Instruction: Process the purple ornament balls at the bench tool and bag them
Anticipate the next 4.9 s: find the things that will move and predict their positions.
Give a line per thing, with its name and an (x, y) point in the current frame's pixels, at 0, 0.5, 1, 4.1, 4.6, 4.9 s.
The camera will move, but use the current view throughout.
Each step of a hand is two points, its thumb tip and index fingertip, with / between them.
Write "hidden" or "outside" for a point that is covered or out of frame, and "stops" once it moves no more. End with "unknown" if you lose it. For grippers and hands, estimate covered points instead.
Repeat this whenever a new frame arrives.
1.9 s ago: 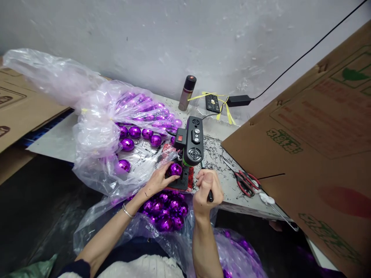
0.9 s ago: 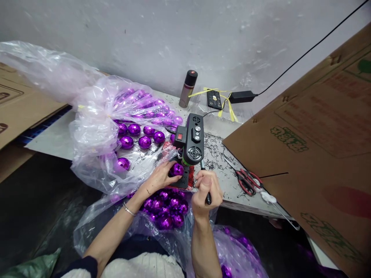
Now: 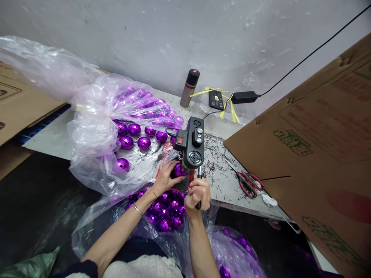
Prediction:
black drill press lever: (198, 200) (198, 200) (193, 199) (208, 190) stops
open clear plastic bag: (148, 222) (148, 222) (148, 222) (150, 241) (149, 236) (153, 232)
left hand: (184, 176)/(180, 162) (184, 176)/(181, 163) (185, 177)/(180, 163) outside (142, 219)/(149, 216) (143, 201)/(143, 188)
right hand: (200, 190)/(188, 193) (198, 190)/(188, 194) (195, 191)/(187, 194) outside (172, 223)/(168, 218) unknown

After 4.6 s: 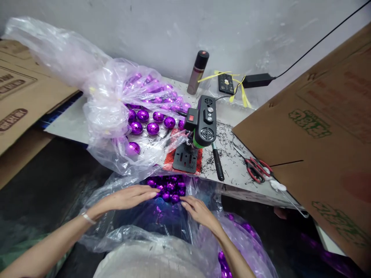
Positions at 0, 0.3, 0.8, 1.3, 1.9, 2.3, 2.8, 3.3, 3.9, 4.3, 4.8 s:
purple ornament ball: (133, 149) (133, 149) (133, 148) (141, 137) (172, 161) (180, 151) (188, 154) stops
black drill press lever: (219, 165) (219, 165) (219, 165) (219, 165) (219, 165) (219, 165) (219, 165) (215, 172) (207, 175) (207, 175) (221, 170)
open clear plastic bag: (159, 212) (163, 210) (161, 207) (159, 205) stops
left hand: (153, 196)/(159, 195) (153, 182)/(152, 173) (139, 149)/(137, 141) (146, 137)/(139, 127) (171, 160)/(171, 158) (185, 155)/(177, 146) (192, 161)/(187, 147) (192, 162)/(188, 149) (193, 161)/(188, 149) (193, 161)/(189, 149) (191, 164)/(189, 150)

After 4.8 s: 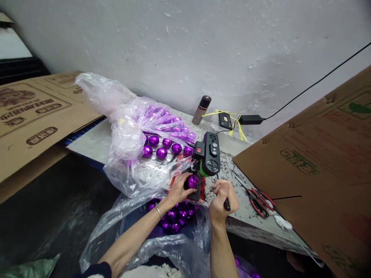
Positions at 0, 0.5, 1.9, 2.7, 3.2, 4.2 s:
purple ornament ball: (162, 153) (163, 153) (194, 181) (194, 182) (187, 201) hidden
purple ornament ball: (176, 148) (176, 148) (176, 148) (176, 148) (176, 148) (190, 182)
black drill press lever: (226, 201) (220, 202) (214, 203) (208, 204) (219, 203) (229, 198)
left hand: (195, 191)/(193, 176) (164, 156)/(161, 145) (194, 188)/(192, 174) (195, 189)/(193, 174) (178, 174)/(180, 168) (191, 190)/(186, 176)
right hand: (222, 186)/(212, 195) (219, 188)/(209, 195) (214, 194)/(205, 197) (210, 196)/(201, 199) (219, 189)/(208, 195) (224, 181)/(213, 191)

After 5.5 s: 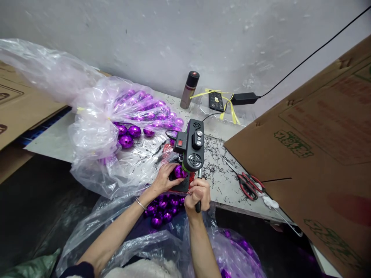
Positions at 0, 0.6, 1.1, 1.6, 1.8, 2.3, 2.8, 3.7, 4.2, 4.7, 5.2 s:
purple ornament ball: (180, 171) (180, 172) (167, 205) hidden hidden hidden hidden hidden hidden hidden hidden
purple ornament ball: (173, 141) (173, 141) (173, 141) (166, 150) (164, 154) (178, 172) (180, 173) (180, 172) (181, 174) (172, 203) hidden
black drill press lever: (198, 201) (198, 200) (205, 200) (203, 200) (208, 198) (211, 197) (209, 198) (197, 200) (194, 200) (202, 200) (202, 200)
left hand: (182, 179)/(180, 166) (183, 178)/(180, 166) (169, 161)/(171, 155) unknown
right hand: (199, 190)/(188, 192) (197, 190)/(189, 194) (205, 184)/(194, 192) (202, 185)/(191, 193) (206, 180)/(195, 191) (209, 178)/(197, 191) (206, 180)/(196, 190) (198, 191)/(188, 192) (196, 190)/(187, 192) (202, 186)/(191, 193) (201, 186)/(191, 192)

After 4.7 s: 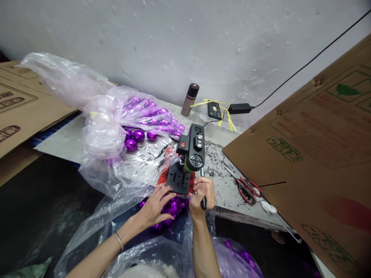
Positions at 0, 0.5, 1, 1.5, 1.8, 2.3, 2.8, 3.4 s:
purple ornament ball: (131, 144) (132, 143) (166, 169) (181, 174) (182, 176) (182, 175) (182, 175) (179, 178)
black drill press lever: (203, 198) (203, 198) (211, 193) (211, 195) (209, 196) (199, 199) (198, 200) (209, 198)
left hand: (174, 215)/(175, 193) (138, 147)/(136, 139) (169, 174)/(167, 162) (182, 182)/(178, 166) (183, 183)/(181, 168) (183, 183)/(181, 167) (184, 182)/(181, 168) (181, 189)/(179, 173)
right hand: (203, 185)/(193, 192) (203, 185)/(192, 192) (208, 176)/(198, 188) (207, 178)/(197, 188) (206, 179)/(197, 188) (200, 188)/(190, 192) (199, 190)/(189, 192) (205, 183)/(196, 191)

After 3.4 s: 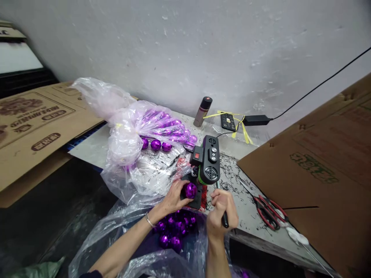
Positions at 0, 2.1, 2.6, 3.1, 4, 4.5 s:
purple ornament ball: (155, 144) (157, 144) (159, 163) (187, 184) (194, 187) (194, 186)
black drill press lever: (224, 215) (217, 205) (217, 205) (217, 205) (223, 211) (213, 215)
left hand: (192, 202)/(190, 184) (159, 148)/(158, 141) (161, 166)/(157, 156) (186, 185)/(182, 175) (196, 195)/(193, 179) (197, 196)/(193, 179)

